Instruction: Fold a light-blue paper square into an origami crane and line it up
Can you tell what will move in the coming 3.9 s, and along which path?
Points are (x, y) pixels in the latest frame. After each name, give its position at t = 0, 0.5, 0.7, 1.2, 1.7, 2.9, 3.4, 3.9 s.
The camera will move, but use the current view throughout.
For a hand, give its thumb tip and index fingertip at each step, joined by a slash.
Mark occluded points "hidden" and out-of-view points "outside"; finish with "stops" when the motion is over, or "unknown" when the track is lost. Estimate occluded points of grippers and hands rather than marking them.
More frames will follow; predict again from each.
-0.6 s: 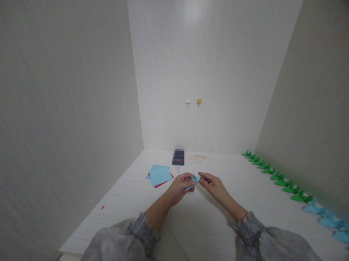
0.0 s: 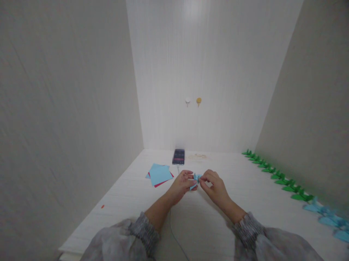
left hand: (196, 182)/(193, 175) (197, 184)/(194, 184) (195, 182)/(195, 181) (195, 180)/(194, 182) (193, 179)/(194, 182) (196, 184)/(194, 183) (191, 174)/(191, 174) (193, 177)/(193, 178)

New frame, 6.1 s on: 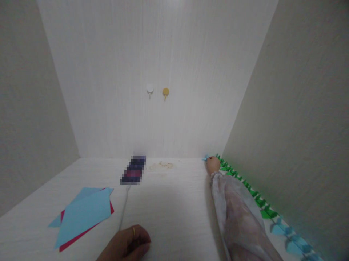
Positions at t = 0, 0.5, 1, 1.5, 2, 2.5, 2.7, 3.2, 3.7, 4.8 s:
light-blue paper square: (86, 213) (86, 213) (86, 213) (86, 213) (86, 213) (85, 210) (85, 212) (86, 216) (89, 219) (135, 224)
red paper square: (73, 241) (73, 241) (73, 241) (73, 241) (73, 241) (73, 241) (107, 218) (106, 223) (107, 230) outside
left hand: (147, 244)/(147, 247) (147, 245)/(147, 247) (146, 245)/(147, 246) (146, 259)/(145, 258) (123, 250)/(128, 239) (97, 226)/(89, 217) (87, 229)/(91, 230) (98, 241)/(97, 234) (99, 245)/(100, 235) (87, 239)/(96, 239)

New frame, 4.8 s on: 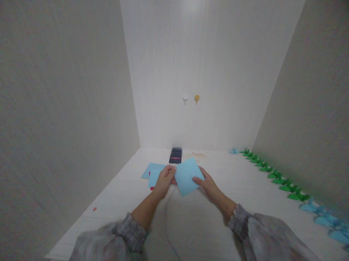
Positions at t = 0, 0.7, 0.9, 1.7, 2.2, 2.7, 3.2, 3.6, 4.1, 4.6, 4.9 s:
light-blue paper square: (189, 176) (192, 179) (191, 181) (192, 189) (191, 184) (195, 187) stops
left hand: (176, 168)/(177, 172) (185, 178)/(184, 178) (184, 178)/(185, 175) (188, 189)/(186, 173) (187, 181)/(182, 172) (189, 181)/(185, 176) stops
right hand: (194, 177)/(193, 167) (195, 180)/(192, 179) (195, 181)/(191, 179) (193, 181)/(190, 183) (194, 178)/(192, 181) (193, 179)/(191, 183) (192, 179)/(195, 184) (193, 180)/(195, 184) (193, 179)/(195, 184) (193, 179)/(197, 185) (193, 179)/(197, 185)

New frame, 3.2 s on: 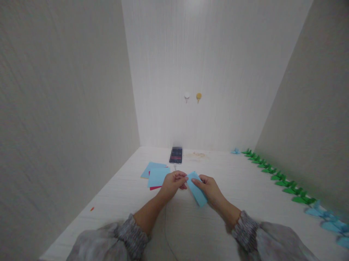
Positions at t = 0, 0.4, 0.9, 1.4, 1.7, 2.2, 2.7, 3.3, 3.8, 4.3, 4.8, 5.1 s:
light-blue paper square: (197, 188) (197, 188) (197, 188) (197, 188) (198, 188) (197, 188) (198, 188) (198, 192) (199, 192) (198, 198) (192, 188) (192, 193)
left hand: (188, 178)/(187, 177) (189, 180)/(188, 176) (189, 180)/(188, 177) (189, 179)/(188, 177) (189, 180)/(188, 177) (189, 180)/(188, 177) (188, 177)/(188, 177) (189, 179)/(190, 180) (189, 180)/(185, 173) (191, 184)/(190, 181) (187, 177)/(183, 177) (190, 182)/(189, 183)

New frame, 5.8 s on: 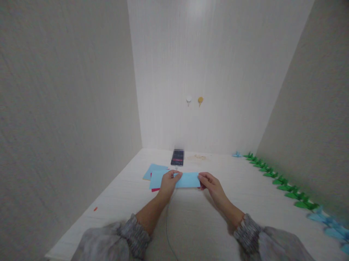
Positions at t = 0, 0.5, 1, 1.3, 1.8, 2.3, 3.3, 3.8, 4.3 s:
light-blue paper square: (187, 180) (189, 183) (188, 186) (188, 186) (189, 187) (190, 188) (194, 183) (195, 188) (193, 183)
left hand: (182, 173)/(181, 174) (188, 181)/(185, 173) (189, 181)/(185, 175) (189, 180)/(187, 177) (190, 180)/(186, 176) (191, 181)/(189, 177) (189, 180)/(188, 179) (188, 180)/(189, 180) (190, 182)/(190, 181)
right hand: (201, 176)/(197, 178) (195, 182)/(199, 189) (195, 181)/(195, 187) (195, 180)/(196, 186) (196, 180)/(198, 187) (197, 178)/(198, 188) (195, 183)/(191, 183) (197, 185)/(194, 184) (199, 183)/(194, 180)

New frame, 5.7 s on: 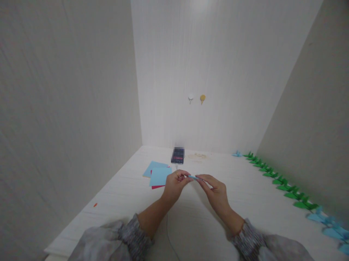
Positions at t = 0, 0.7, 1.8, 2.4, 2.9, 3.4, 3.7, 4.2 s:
light-blue paper square: (193, 178) (195, 179) (196, 186) (195, 191) (194, 194) (192, 190) (187, 184) (192, 192)
left hand: (191, 178)/(190, 176) (191, 179)/(193, 178) (191, 180)/(190, 184) (194, 183)/(193, 187) (194, 183)/(192, 184) (191, 179)/(189, 182) (185, 174)/(184, 176) (191, 181)/(190, 183)
right hand: (200, 181)/(196, 178) (201, 181)/(197, 179) (201, 179)/(200, 180) (197, 180)/(195, 183) (195, 183)/(194, 188) (197, 184)/(196, 189) (204, 178)/(201, 182) (195, 183)/(194, 186)

